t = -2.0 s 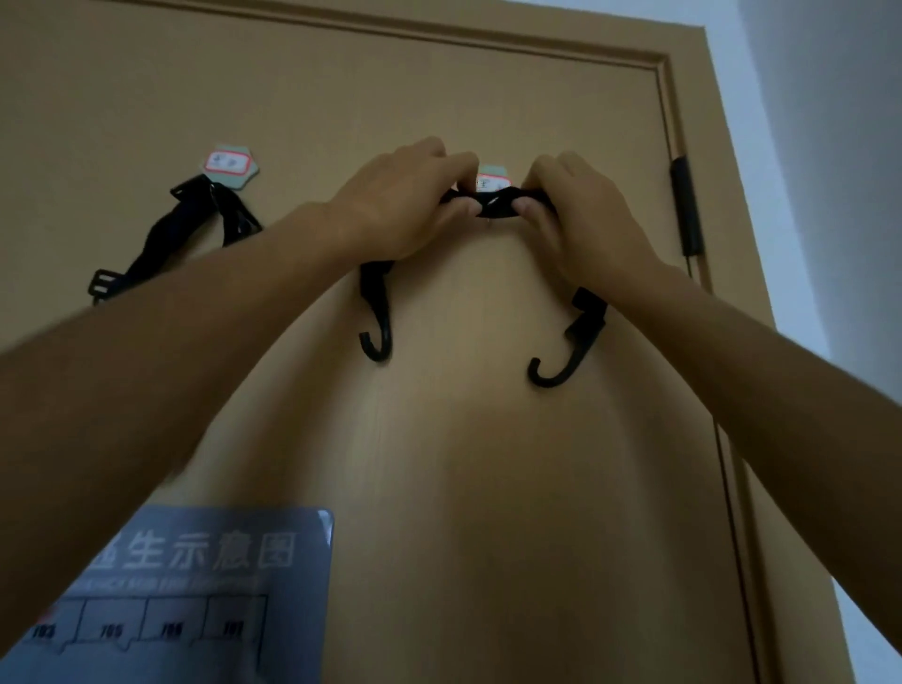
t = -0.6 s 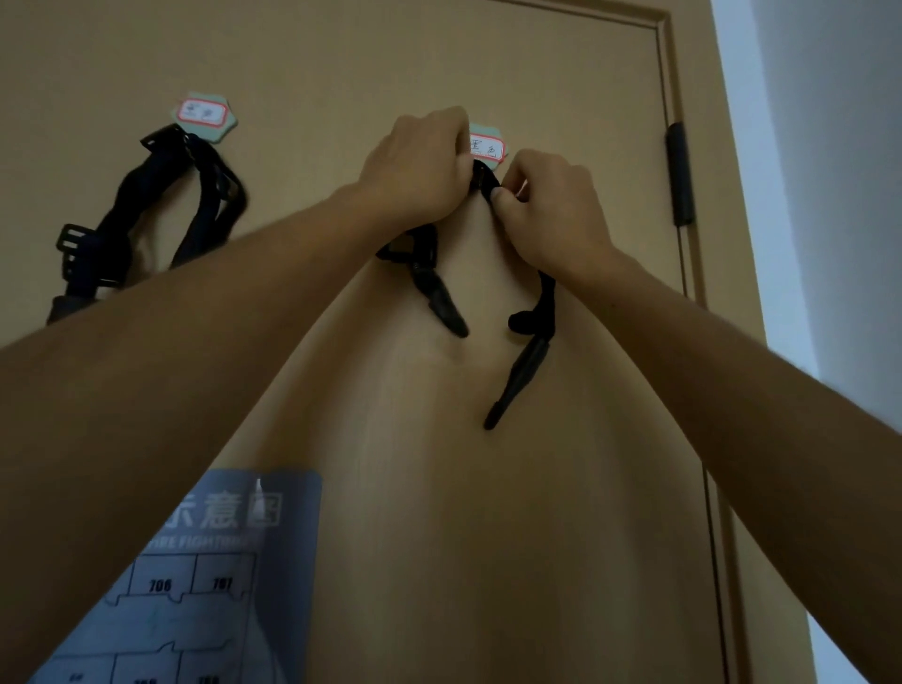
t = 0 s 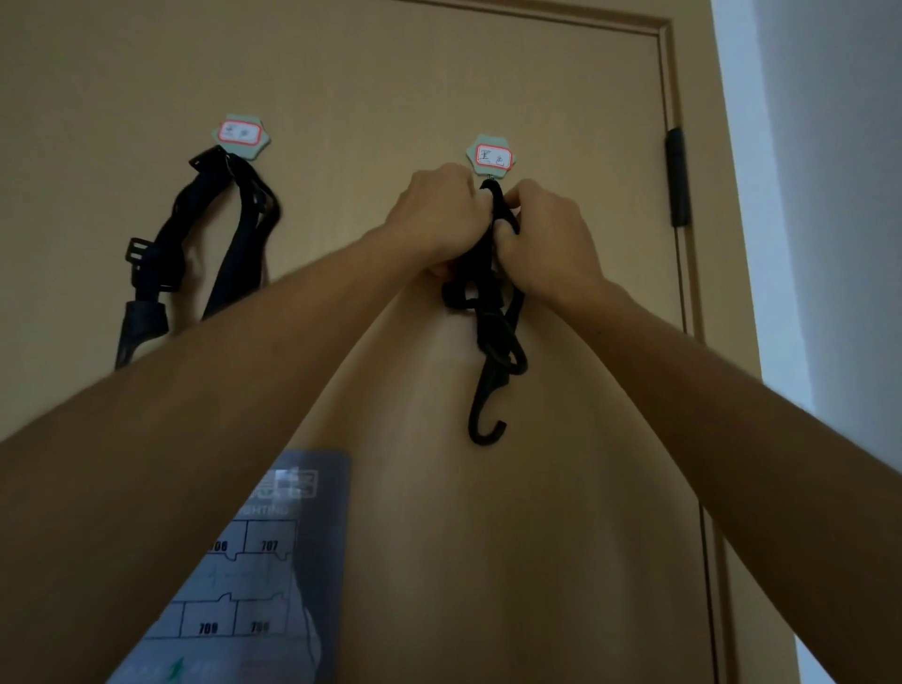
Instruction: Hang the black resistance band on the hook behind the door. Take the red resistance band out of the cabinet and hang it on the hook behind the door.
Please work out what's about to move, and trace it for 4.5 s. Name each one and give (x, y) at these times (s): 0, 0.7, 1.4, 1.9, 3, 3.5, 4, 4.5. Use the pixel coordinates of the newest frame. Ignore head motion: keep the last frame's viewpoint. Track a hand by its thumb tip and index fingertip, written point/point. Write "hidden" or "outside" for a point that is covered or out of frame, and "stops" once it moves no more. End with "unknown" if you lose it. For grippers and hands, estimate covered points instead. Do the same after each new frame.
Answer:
left hand: (484, 187)/(469, 208) (476, 157)/(482, 161) (474, 176)/(467, 175) (405, 329)/(408, 292) unknown
right hand: (507, 208)/(508, 201) (521, 169)/(518, 165) (520, 198)/(504, 197) (547, 329)/(542, 318) unknown

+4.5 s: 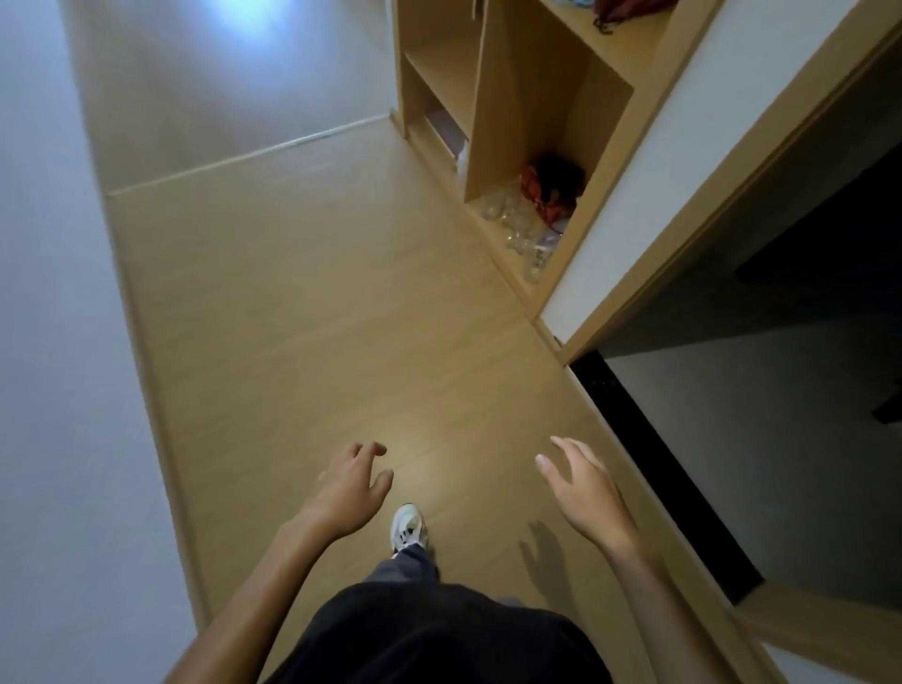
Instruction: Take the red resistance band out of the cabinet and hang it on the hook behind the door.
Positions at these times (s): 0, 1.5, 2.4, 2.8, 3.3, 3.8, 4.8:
red striped resistance band: (627, 10) (627, 10) (627, 10) outside (640, 4) (624, 43) (393, 289)
left hand: (390, 466)/(384, 447) (401, 67)/(400, 71) outside outside outside outside (527, 188)/(540, 207)
right hand: (541, 455)/(551, 434) (500, 108)/(510, 115) outside outside outside (618, 21)/(622, 23) (391, 254)/(397, 266)

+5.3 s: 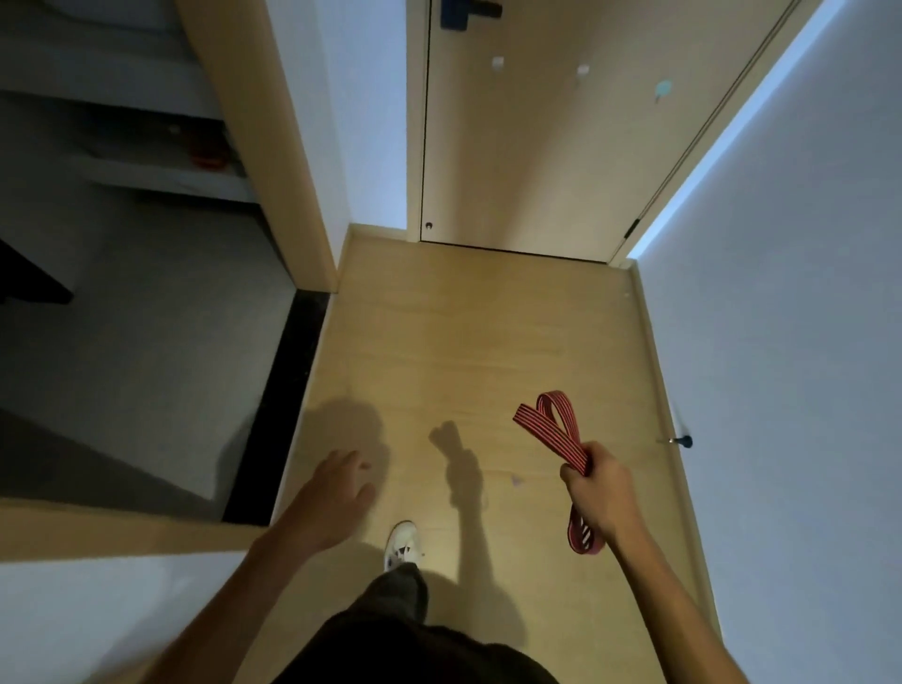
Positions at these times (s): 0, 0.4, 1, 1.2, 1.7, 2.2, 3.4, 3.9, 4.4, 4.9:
red striped resistance band: (569, 451) (589, 393) (593, 232) (586, 194) (580, 155) (566, 69) outside outside outside outside
left hand: (373, 479)/(372, 459) (435, 338)/(429, 331) (479, 217)/(468, 217) (471, 195)/(462, 196) (481, 90)/(477, 92) (515, 15)/(513, 11) outside outside outside outside
right hand: (569, 469)/(567, 459) (587, 397)/(587, 392) (598, 221)/(598, 221) (588, 179)/(588, 178) (578, 140)/(579, 139) (568, 42)/(568, 38) outside outside outside outside

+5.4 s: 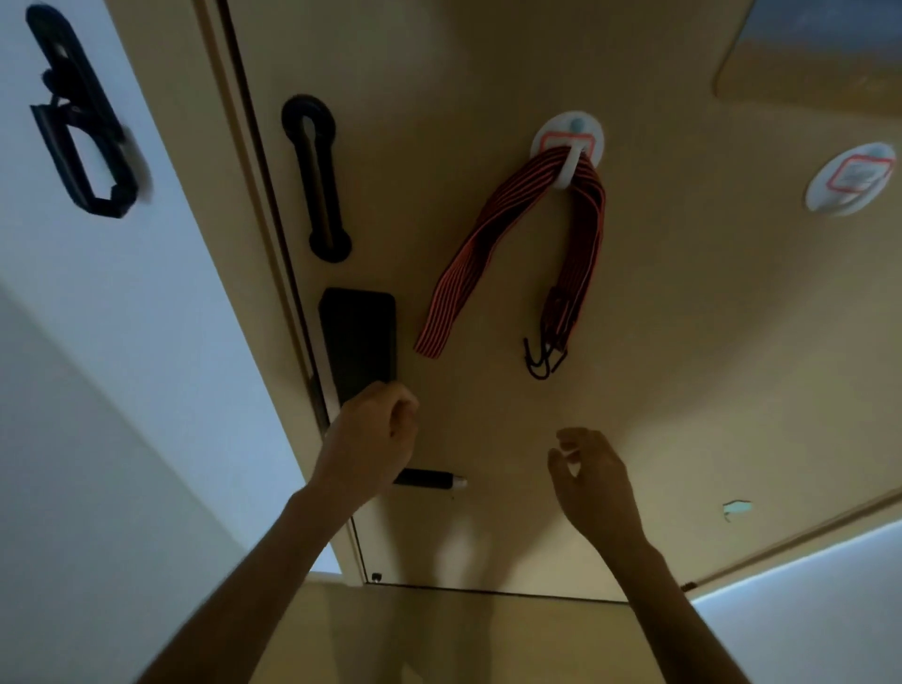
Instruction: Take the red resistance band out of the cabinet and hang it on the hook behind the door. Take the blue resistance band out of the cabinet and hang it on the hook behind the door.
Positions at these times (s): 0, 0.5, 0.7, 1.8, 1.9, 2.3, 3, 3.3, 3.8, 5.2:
left hand: (408, 402)/(415, 409) (355, 582)/(349, 556) (329, 673)/(310, 647) unknown
right hand: (553, 446)/(555, 428) (489, 561)/(490, 538) (481, 601)/(480, 577) unknown

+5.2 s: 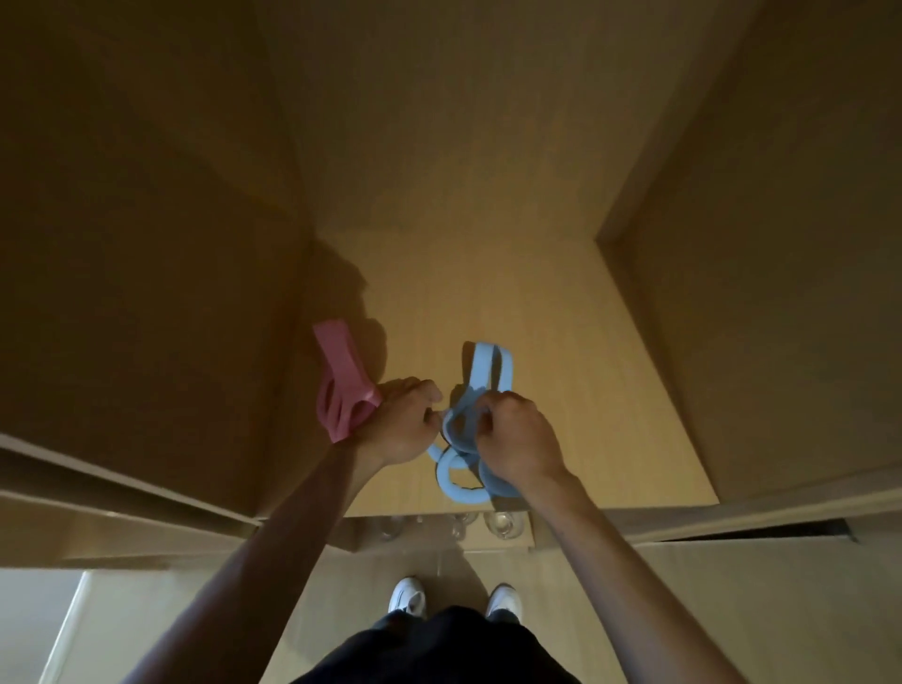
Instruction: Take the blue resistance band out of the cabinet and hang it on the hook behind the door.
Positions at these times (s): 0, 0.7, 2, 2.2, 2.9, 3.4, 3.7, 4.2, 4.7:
blue resistance band with ring handles: (476, 420) (465, 411) (484, 423) (505, 422) (758, 619) outside outside outside outside
left hand: (435, 406)/(436, 397) (420, 399)/(424, 389) (412, 381)/(419, 376) (429, 383)/(434, 379) (664, 507)/(667, 502) outside outside outside outside
right hand: (482, 409)/(481, 410) (437, 404)/(481, 394) (477, 405)/(486, 388) (515, 406)/(514, 395) (772, 622)/(772, 619) outside outside outside outside

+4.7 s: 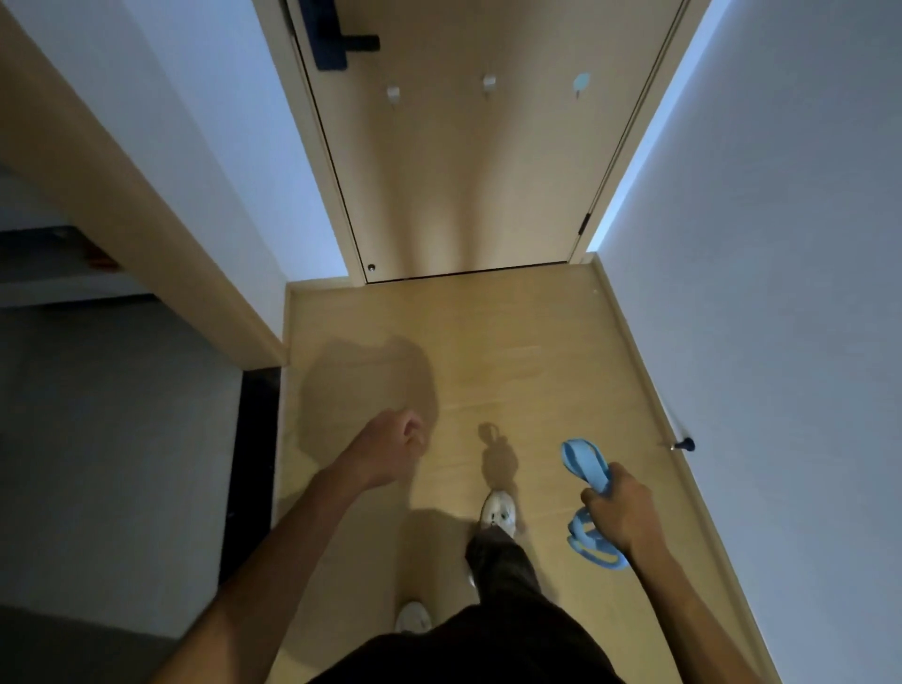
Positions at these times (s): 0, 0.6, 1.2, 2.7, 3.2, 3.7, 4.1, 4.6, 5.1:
blue resistance band with ring handles: (593, 496) (557, 256) (541, 178) outside outside outside outside outside outside
left hand: (418, 430)/(419, 419) (418, 298)/(414, 299) (417, 122)/(417, 127) outside outside outside outside outside outside
right hand: (592, 492)/(597, 489) (557, 259)/(562, 257) (543, 176)/(546, 173) outside outside outside outside outside outside

